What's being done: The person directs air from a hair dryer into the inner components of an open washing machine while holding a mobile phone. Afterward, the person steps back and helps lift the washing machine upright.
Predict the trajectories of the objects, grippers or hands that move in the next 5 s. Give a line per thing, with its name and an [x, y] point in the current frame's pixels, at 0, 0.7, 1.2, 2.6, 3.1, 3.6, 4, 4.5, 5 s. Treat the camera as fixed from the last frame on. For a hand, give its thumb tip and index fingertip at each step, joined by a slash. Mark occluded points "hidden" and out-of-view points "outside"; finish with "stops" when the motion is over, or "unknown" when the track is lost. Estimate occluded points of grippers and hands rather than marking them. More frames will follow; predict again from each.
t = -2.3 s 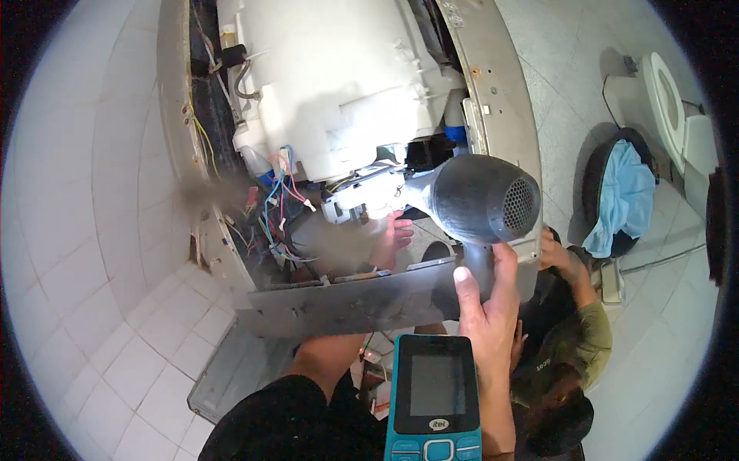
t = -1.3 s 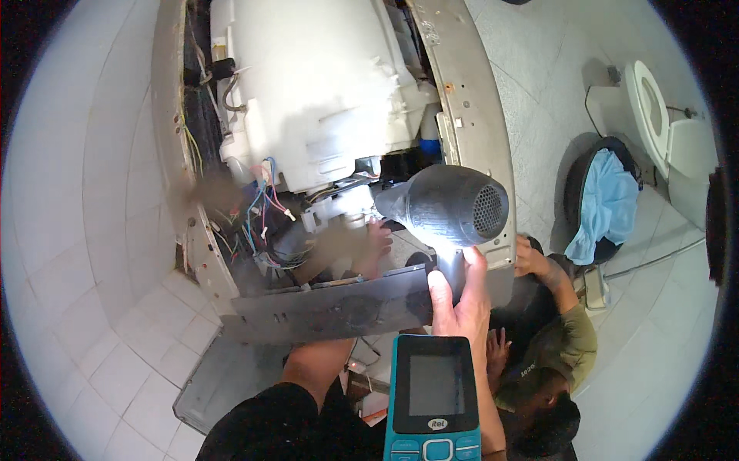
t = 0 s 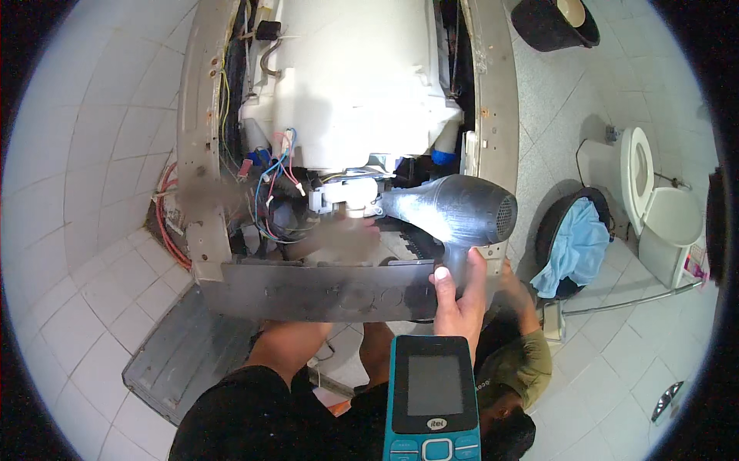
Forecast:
left hand: [354, 217]/[372, 223] [374, 218]/[381, 224] [380, 216]/[391, 226] [351, 214]/[364, 220] [367, 220]/[379, 227] [369, 218]/[374, 224] [369, 224]/[385, 230] [350, 221]/[367, 227] [363, 223]/[370, 227]

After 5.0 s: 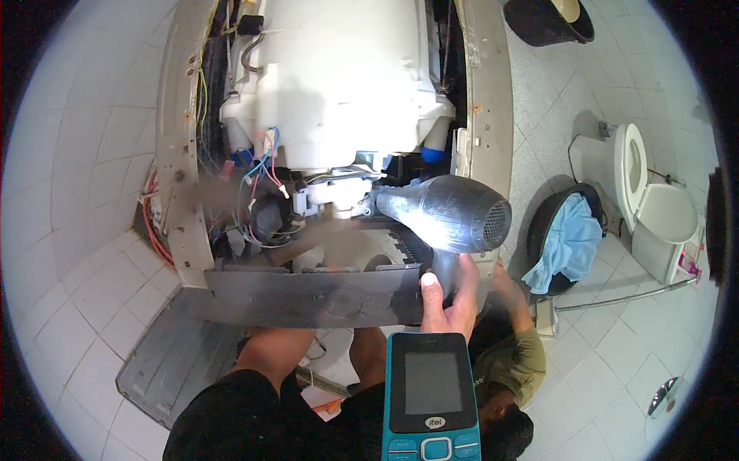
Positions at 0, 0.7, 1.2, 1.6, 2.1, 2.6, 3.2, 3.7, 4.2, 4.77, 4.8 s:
left hand: [346, 221]/[354, 225] [343, 224]/[360, 223] [352, 220]/[363, 230] [349, 216]/[356, 221] [362, 225]/[372, 230] [349, 223]/[356, 225] [361, 222]/[369, 225] [362, 217]/[368, 219] [356, 219]/[362, 222] [342, 219]/[356, 228] [339, 218]/[353, 226]
right hand: [430, 275]/[460, 253] [431, 276]/[460, 254] [431, 277]/[460, 254] [428, 279]/[456, 254] [431, 277]/[457, 255] [427, 274]/[454, 251] [439, 276]/[463, 249] [446, 275]/[470, 254] [432, 278]/[455, 258] stops

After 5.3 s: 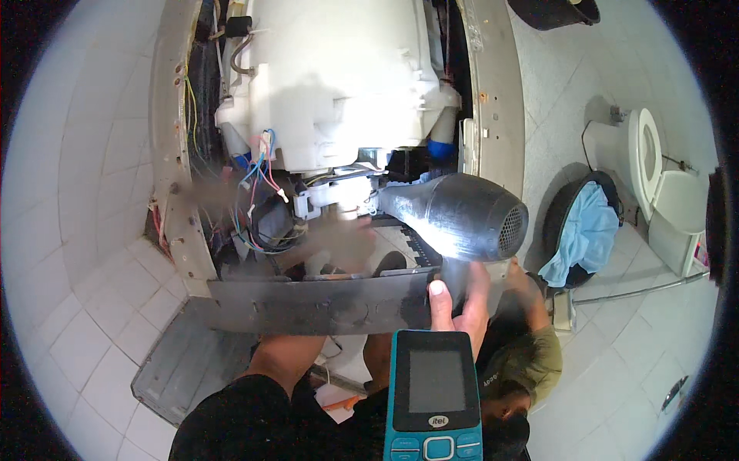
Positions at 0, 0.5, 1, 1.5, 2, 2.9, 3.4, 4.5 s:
black hair dryer: [461, 214] [458, 215] [456, 216] [426, 211] [459, 217] [372, 256] [438, 222] [458, 212]
left hand: [346, 219]/[365, 225] [357, 216]/[376, 228] [372, 221]/[388, 232] [335, 231]/[348, 230] [362, 233]/[373, 219] [372, 224]/[384, 230] [384, 201]/[397, 207] [350, 218]/[372, 218]
right hand: [437, 284]/[470, 260] [438, 283]/[471, 260] [434, 284]/[464, 258] [407, 286]/[439, 256] [436, 282]/[469, 262] [379, 313]/[396, 274] [427, 292]/[450, 260] [439, 282]/[467, 256]

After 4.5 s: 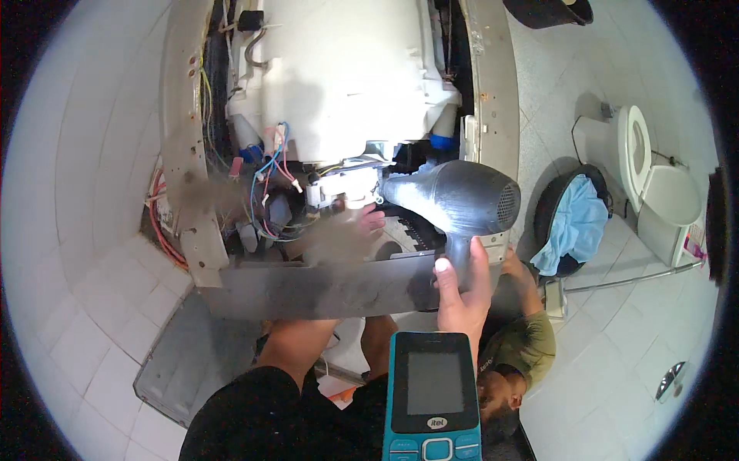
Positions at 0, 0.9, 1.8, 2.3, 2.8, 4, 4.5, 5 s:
left hand: [351, 207]/[371, 207] [363, 208]/[384, 218] [345, 206]/[368, 208] [343, 207]/[365, 204] [345, 204]/[370, 207] [371, 209]/[383, 221] [370, 210]/[382, 221] [377, 208]/[389, 224]

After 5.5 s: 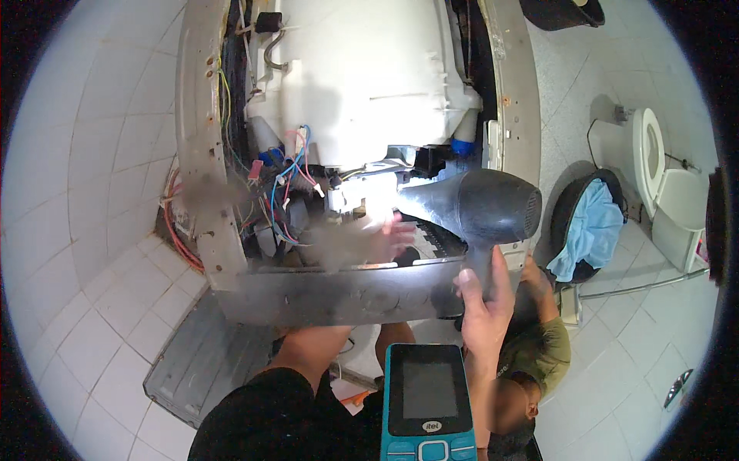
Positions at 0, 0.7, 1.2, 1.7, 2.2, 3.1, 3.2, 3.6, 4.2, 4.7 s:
left hand: [389, 213]/[400, 216] [398, 216]/[410, 229] [396, 214]/[406, 227] [390, 209]/[410, 223] [372, 206]/[398, 215] [376, 214]/[398, 216] [370, 212]/[391, 214] [381, 214]/[404, 219] [388, 215]/[401, 226] [398, 220]/[409, 229]

